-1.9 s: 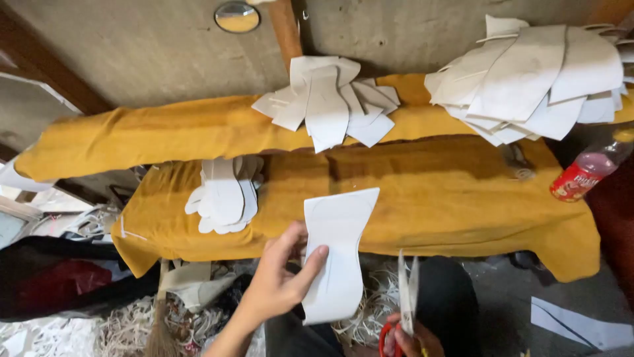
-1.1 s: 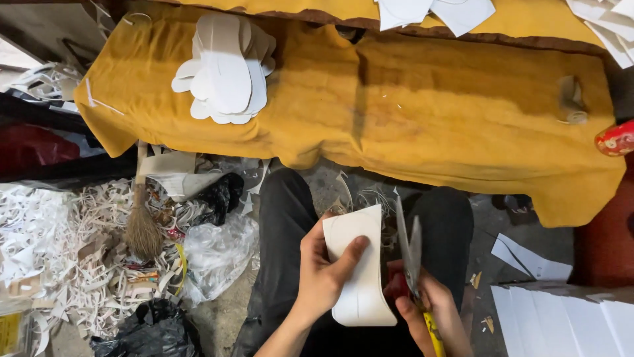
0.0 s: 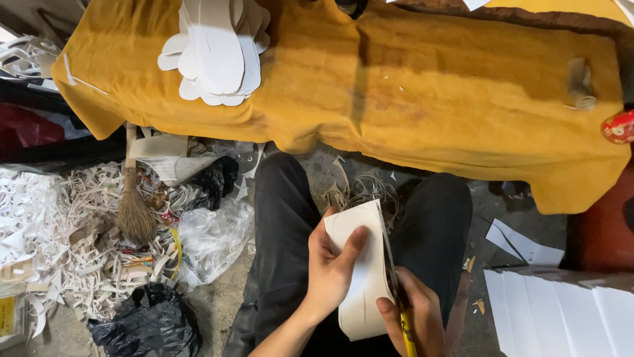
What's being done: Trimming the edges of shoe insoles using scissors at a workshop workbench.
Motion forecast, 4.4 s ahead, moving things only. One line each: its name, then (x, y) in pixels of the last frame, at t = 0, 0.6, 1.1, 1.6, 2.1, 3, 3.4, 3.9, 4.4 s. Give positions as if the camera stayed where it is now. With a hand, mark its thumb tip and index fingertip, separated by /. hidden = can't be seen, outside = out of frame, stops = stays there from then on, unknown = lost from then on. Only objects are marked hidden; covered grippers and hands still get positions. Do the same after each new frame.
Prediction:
white shoe insole: (363, 276) (365, 277) (360, 287) (351, 288) (347, 289) (306, 263) (308, 247) (319, 243) (328, 236)
scissors with yellow and red handles: (397, 293) (404, 284) (406, 287) (409, 287) (408, 283) (390, 271) (392, 278) stops
left hand: (361, 226)/(353, 235) (380, 235)/(365, 255) (384, 243)/(365, 265) (387, 249)/(397, 252) (391, 253)/(389, 266) (375, 280)/(377, 251) (373, 231)/(375, 249) stops
right hand: (375, 292)/(377, 291) (383, 305)/(392, 292) (385, 316)/(388, 282) (388, 322)/(391, 281) (386, 315)/(393, 277) (375, 292)/(372, 269) (372, 299)/(375, 274) (376, 304)/(379, 280) (381, 306)/(377, 282)

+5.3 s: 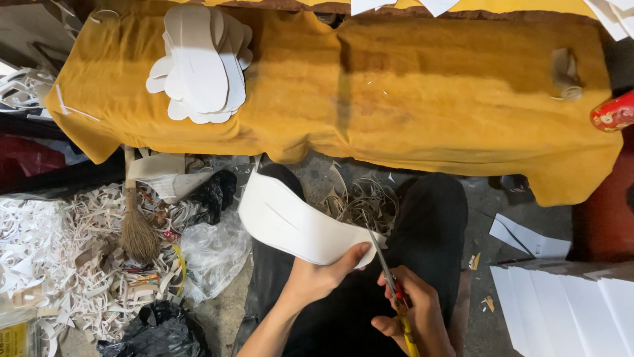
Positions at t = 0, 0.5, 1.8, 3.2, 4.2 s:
white shoe insole: (302, 226) (316, 215) (326, 192) (339, 204) (344, 211)
scissors with yellow and red handles: (392, 284) (397, 290) (397, 290) (393, 295) (393, 299)
left hand: (366, 244)/(360, 259) (371, 252)/(364, 258) (361, 231)/(340, 256) (366, 236)/(372, 246) (362, 239)/(368, 250)
right hand: (373, 313)/(379, 288) (379, 322)/(385, 289) (379, 315)/(384, 291) (378, 325)/(389, 310) (375, 319)/(389, 314)

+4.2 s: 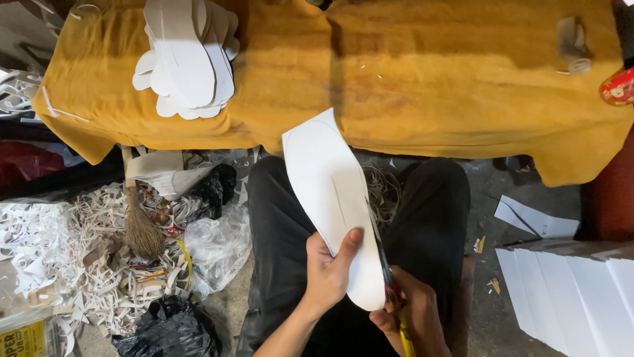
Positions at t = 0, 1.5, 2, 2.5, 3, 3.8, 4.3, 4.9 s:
white shoe insole: (337, 203) (348, 226) (346, 231) (353, 238) (350, 242) (349, 251) stops
left hand: (356, 232)/(363, 242) (366, 235)/(351, 267) (360, 238)/(348, 269) (362, 231)/(343, 263) (356, 233)/(345, 256) (356, 236)/(343, 256) (355, 234)/(334, 262) (358, 231)/(336, 261)
right hand: (372, 311)/(388, 305) (379, 301)/(366, 281) (368, 300)/(384, 316) (380, 292)/(387, 306) (385, 301)/(391, 313) (380, 307)/(382, 300) stops

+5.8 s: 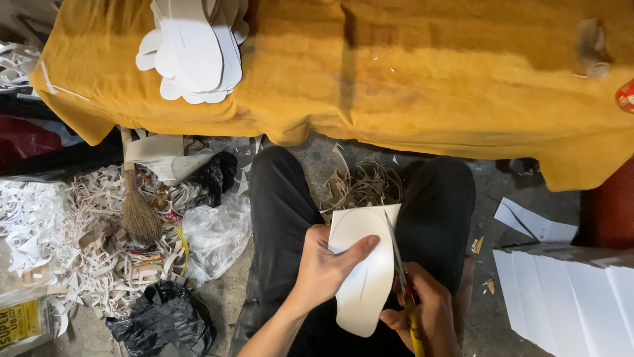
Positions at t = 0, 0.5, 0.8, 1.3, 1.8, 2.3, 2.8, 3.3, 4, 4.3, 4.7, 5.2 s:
white shoe insole: (365, 270) (360, 266) (359, 276) (353, 284) (349, 285) (342, 284) (348, 265) (343, 233) (319, 231) (313, 238) (315, 233) (312, 206)
scissors with yellow and red handles: (404, 282) (407, 283) (412, 283) (418, 286) (417, 285) (419, 284) (418, 277) (404, 266) (403, 273) (408, 271) (412, 275) (419, 279)
left hand: (376, 238)/(344, 265) (371, 232)/(336, 258) (379, 242)/(345, 263) (385, 249)/(346, 270) (383, 252)/(343, 265) (377, 256)/(329, 258) (324, 239)/(345, 248) (383, 254)/(382, 243) (376, 230)/(383, 250) (384, 234)/(393, 258) (384, 237)/(386, 259) (382, 240)/(383, 243)
right hand: (378, 304)/(388, 277) (386, 312)/(398, 290) (390, 313)/(400, 281) (394, 317)/(403, 277) (394, 321)/(401, 270) (388, 318)/(406, 273) (397, 309)/(405, 270) (387, 300)/(385, 275) (373, 298)/(391, 278) (396, 311)/(386, 267) (390, 307)/(396, 274) (396, 310)/(407, 275)

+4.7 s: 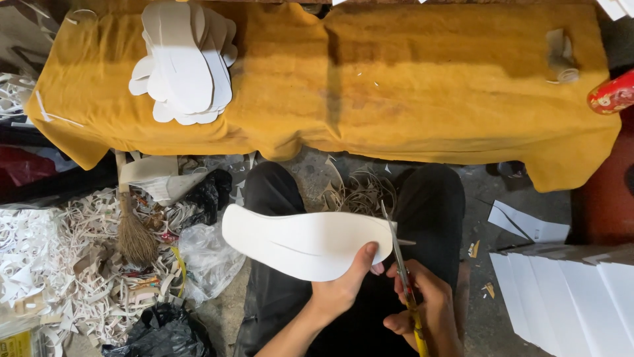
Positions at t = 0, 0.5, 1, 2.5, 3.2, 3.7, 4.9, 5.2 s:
white shoe insole: (307, 244) (304, 218) (307, 212) (320, 208) (337, 222) (334, 231) (333, 234) (342, 240)
scissors with yellow and red handles: (405, 281) (412, 283) (412, 285) (421, 282) (399, 286) (391, 285) (391, 290) (393, 291)
left hand: (374, 244)/(378, 266) (372, 247)/(374, 249) (371, 243)/(367, 236) (367, 237)/(360, 223) (345, 236)/(343, 217) (344, 245)/(332, 234) (344, 247)/(325, 221) (351, 253)/(335, 225)
right hand: (385, 313)/(391, 280) (391, 316)/(401, 280) (394, 317)/(400, 283) (397, 310)/(409, 284) (387, 309)/(376, 285) (380, 297)/(392, 301) (386, 329)/(397, 313) (386, 325)/(396, 313)

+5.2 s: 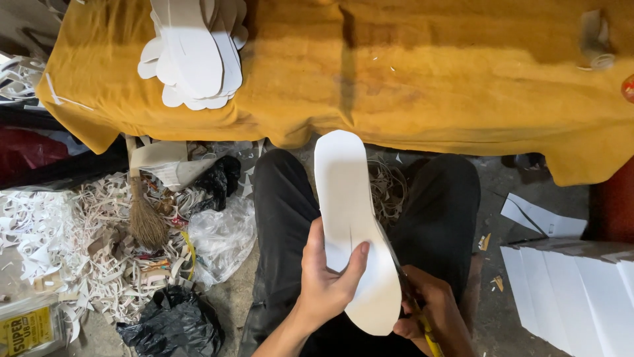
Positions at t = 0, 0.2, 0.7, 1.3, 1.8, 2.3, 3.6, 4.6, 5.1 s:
white shoe insole: (354, 231) (355, 233) (361, 243) (369, 247) (368, 246) (341, 228) (359, 241) (367, 251) (375, 259)
scissors with yellow and red handles: (404, 284) (404, 285) (409, 293) (410, 293) (407, 289) (399, 289) (399, 292) (407, 305) (415, 306)
left hand: (363, 245)/(347, 215) (361, 243)/(348, 218) (369, 252)/(358, 218) (376, 256)/(366, 223) (370, 252)/(358, 225) (347, 236)/(333, 212) (361, 243)/(355, 214) (376, 261)/(362, 226) (375, 227)/(366, 251)
right hand: (397, 318)/(406, 305) (392, 294)/(408, 310) (379, 260)/(380, 309) (404, 292)/(388, 299) (402, 298)/(385, 308) (400, 293)/(405, 307) (386, 307)/(402, 323) (382, 309)/(380, 302) (404, 311)/(376, 298)

